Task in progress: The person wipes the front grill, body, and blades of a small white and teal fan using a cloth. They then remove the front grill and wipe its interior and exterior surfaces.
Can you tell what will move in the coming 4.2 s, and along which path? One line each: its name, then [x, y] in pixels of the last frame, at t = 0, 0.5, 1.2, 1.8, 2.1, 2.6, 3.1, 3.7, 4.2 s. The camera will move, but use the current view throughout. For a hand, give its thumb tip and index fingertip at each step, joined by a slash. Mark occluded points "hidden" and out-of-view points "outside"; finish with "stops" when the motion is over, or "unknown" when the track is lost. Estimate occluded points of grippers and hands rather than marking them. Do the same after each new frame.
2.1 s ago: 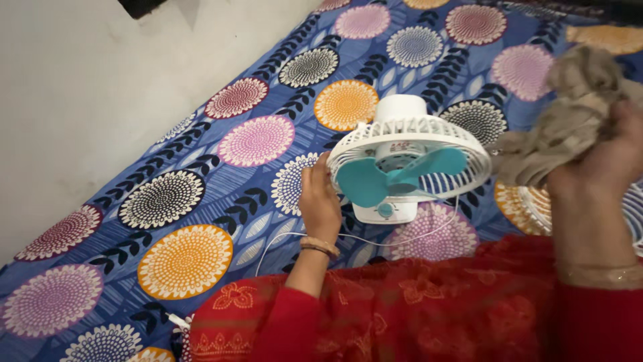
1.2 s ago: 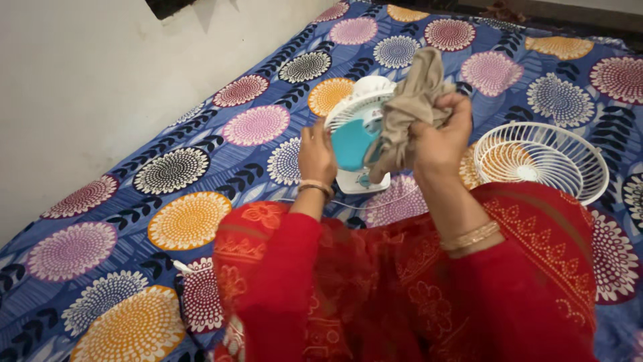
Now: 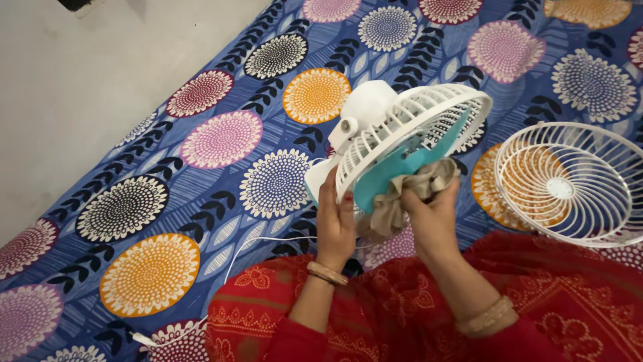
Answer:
white and teal table fan: [394, 149] [394, 145] [395, 151] [388, 151] [357, 156] [388, 149] stops
beige cloth: [407, 193] [474, 151] [444, 181] [450, 181] [452, 105] [441, 188] [497, 156] [473, 195] [429, 208]
left hand: [347, 193]/[336, 167] [345, 198]/[336, 168] [340, 195]/[334, 168] [335, 198]/[325, 170] [336, 197]/[327, 169] [337, 195]/[329, 170] [339, 196]/[331, 171] stops
right hand: [404, 189]/[430, 165] [456, 160]/[493, 133] [394, 208]/[402, 193] [456, 184]/[474, 169] [407, 182]/[405, 158] [474, 166]/[478, 149] [549, 156]/[558, 149] [494, 156]/[509, 153] [503, 174]/[516, 165]

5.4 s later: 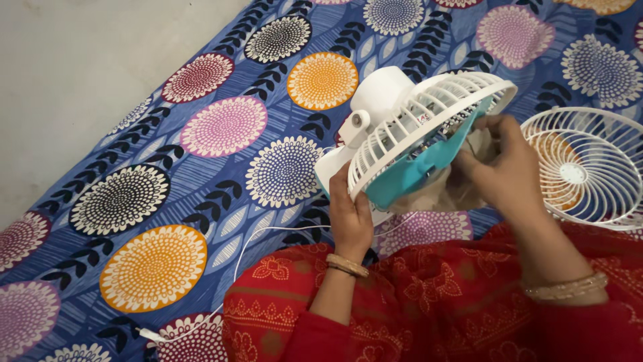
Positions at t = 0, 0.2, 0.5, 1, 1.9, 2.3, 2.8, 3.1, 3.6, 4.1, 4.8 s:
white and teal table fan: [408, 139] [409, 139] [407, 137] [416, 134] [414, 126] [413, 127] [415, 125] [413, 127] stops
beige cloth: [450, 181] [451, 187] [464, 166] [508, 197] [387, 225] [392, 230] [387, 227] [398, 217] [408, 215] [389, 229] [446, 188]
left hand: [360, 188]/[351, 163] [368, 190]/[357, 164] [379, 185]/[355, 161] [385, 182]/[363, 158] [382, 181]/[365, 158] [381, 184]/[367, 159] [380, 186]/[365, 161] [380, 186]/[366, 163] [384, 185]/[368, 165] [382, 188]/[366, 168] [379, 193]/[367, 169]
right hand: [461, 150]/[482, 126] [465, 159]/[477, 136] [481, 153]/[487, 133] [594, 200]/[637, 193] [396, 159]/[421, 118] [379, 152]/[406, 109] [393, 170]/[400, 143] [415, 143]/[421, 119] [391, 140]/[398, 122] [387, 161]/[395, 140] [378, 175]/[385, 154]

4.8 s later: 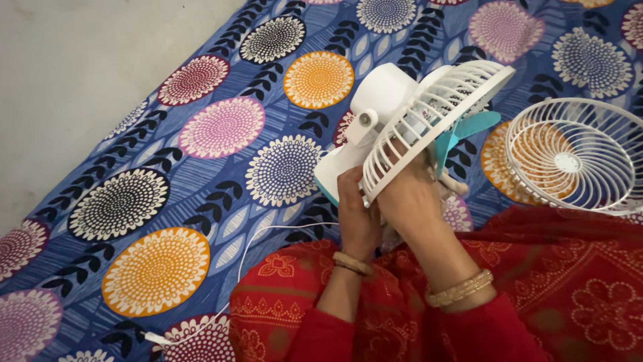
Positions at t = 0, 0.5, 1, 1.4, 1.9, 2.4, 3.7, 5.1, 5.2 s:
white and teal table fan: [410, 129] [407, 128] [405, 127] [404, 127] [405, 126] [403, 128] [411, 125] [363, 155] [367, 154]
beige cloth: [444, 183] [447, 184] [446, 179] [405, 212] [390, 223] [388, 226] [442, 182] [442, 194] [437, 199]
left hand: [378, 190]/[366, 167] [379, 188]/[363, 167] [379, 187]/[365, 166] [384, 187]/[364, 167] [381, 190]/[364, 166] [378, 188]/[361, 167] [373, 189]/[362, 165] [314, 194]/[306, 183] [316, 193]/[307, 182]
right hand: [376, 173]/[383, 152] [383, 160]/[394, 127] [384, 165]/[392, 138] [394, 137]/[394, 125] [380, 164]/[384, 139] [373, 165]/[378, 148] [374, 170]/[387, 142] [479, 175]/[485, 161] [471, 182]/[474, 179]

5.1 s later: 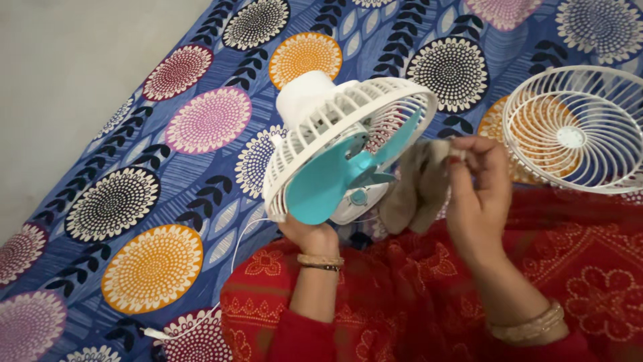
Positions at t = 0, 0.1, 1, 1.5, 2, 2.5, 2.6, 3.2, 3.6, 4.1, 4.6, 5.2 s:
white and teal table fan: [344, 147] [347, 145] [341, 144] [346, 139] [339, 140] [341, 140] [344, 142] [346, 134] [342, 135] [345, 135] [352, 134] [364, 133]
beige cloth: [418, 186] [411, 192] [364, 207] [362, 207] [361, 206] [361, 204] [363, 206] [367, 202] [367, 200] [369, 191] [404, 184] [393, 186]
left hand: [294, 191]/[286, 180] [296, 189]/[288, 178] [296, 196]/[290, 184] [307, 195]/[291, 177] [295, 194]/[289, 179] [302, 195]/[286, 177] [304, 194]/[289, 177] [310, 189]/[292, 179] [307, 197]/[289, 181] [309, 193]/[291, 180] [311, 188]/[302, 179] [318, 188]/[311, 183]
right hand: [456, 163]/[461, 149] [445, 172]/[448, 169] [362, 164]/[385, 129] [356, 162]/[412, 87] [359, 167]/[396, 95] [362, 168]/[405, 98] [364, 168]/[412, 100] [361, 166]/[393, 77] [375, 152]/[408, 85] [366, 170]/[377, 86] [351, 197]/[331, 149] [350, 196]/[336, 160]

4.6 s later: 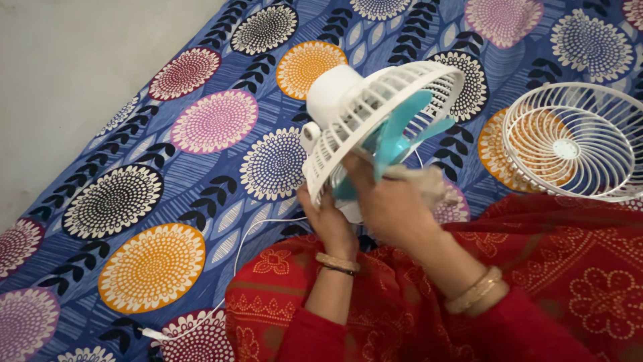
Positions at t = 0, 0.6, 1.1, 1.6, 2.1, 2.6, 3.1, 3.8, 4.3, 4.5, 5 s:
beige cloth: [422, 183] [415, 184] [418, 182] [411, 193] [414, 199] [400, 217] [410, 188] [395, 214] [415, 198] [436, 188] [474, 188]
right hand: [369, 195]/[351, 147] [369, 193]/[358, 157] [387, 210]/[382, 187] [433, 168]/[436, 162] [415, 148]/[408, 133] [421, 162]/[398, 165] [444, 136]/[403, 137] [426, 164]/[411, 150] [439, 150]/[440, 143] [483, 146]/[495, 141] [473, 187]/[473, 164]

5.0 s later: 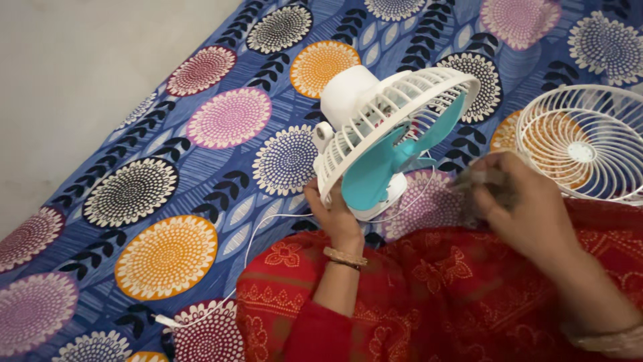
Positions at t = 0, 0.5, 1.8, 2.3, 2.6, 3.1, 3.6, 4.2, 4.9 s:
beige cloth: [480, 191] [495, 181] [486, 180] [448, 172] [465, 176] [630, 88] [641, 144] outside outside
round white front grill: [586, 146] [586, 146] [588, 116] [565, 88] [615, 84] [606, 65] [637, 83] [613, 95] [606, 88]
left hand: [337, 181]/[326, 177] [338, 191]/[318, 184] [385, 213]/[389, 210] [487, 188]/[472, 170] [455, 182]/[449, 170] outside outside outside outside
right hand: [477, 190]/[478, 167] [541, 193]/[542, 165] [563, 107]/[575, 98] outside outside outside outside outside outside

